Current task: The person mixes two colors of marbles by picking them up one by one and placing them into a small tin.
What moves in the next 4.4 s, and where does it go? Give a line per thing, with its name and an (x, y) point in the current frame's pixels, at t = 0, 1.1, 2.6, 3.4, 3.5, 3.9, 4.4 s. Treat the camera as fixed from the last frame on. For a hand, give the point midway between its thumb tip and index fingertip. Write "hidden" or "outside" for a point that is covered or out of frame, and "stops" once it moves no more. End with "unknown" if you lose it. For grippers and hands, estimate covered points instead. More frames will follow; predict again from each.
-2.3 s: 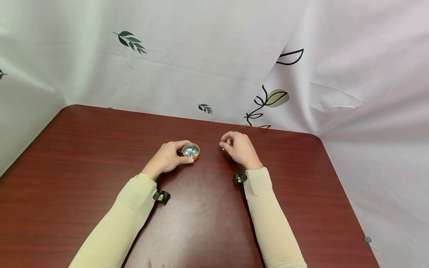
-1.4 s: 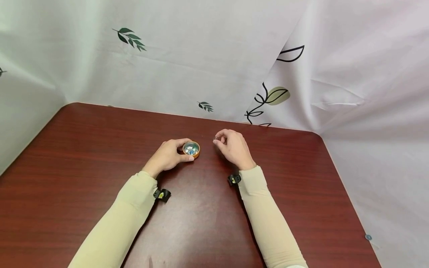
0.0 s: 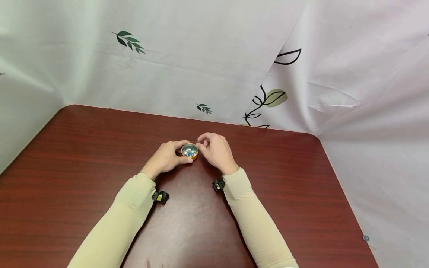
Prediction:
right hand: (193, 143) (186, 147) (197, 143) (206, 141) (209, 140) (216, 140) (218, 144)

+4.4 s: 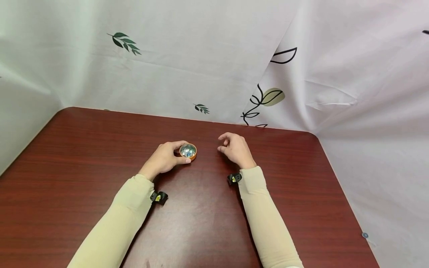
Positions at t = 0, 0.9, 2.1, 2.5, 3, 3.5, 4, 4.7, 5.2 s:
small glass marble: (220, 148) (220, 148) (221, 147) (220, 144) (219, 142) (218, 141) (216, 140) (212, 140) (204, 143)
right hand: (216, 144) (216, 149) (216, 148) (215, 146) (214, 144) (214, 143) (212, 142) (209, 141) (201, 145)

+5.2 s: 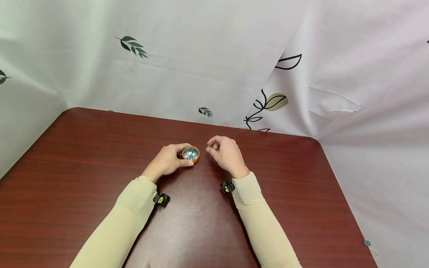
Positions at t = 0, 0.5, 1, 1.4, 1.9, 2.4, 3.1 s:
small glass marble: (208, 146) (203, 147) (198, 148) (195, 148) (193, 149) (192, 149) hidden
right hand: (205, 148) (199, 150) (194, 150) (191, 151) (188, 151) (187, 151) (191, 148)

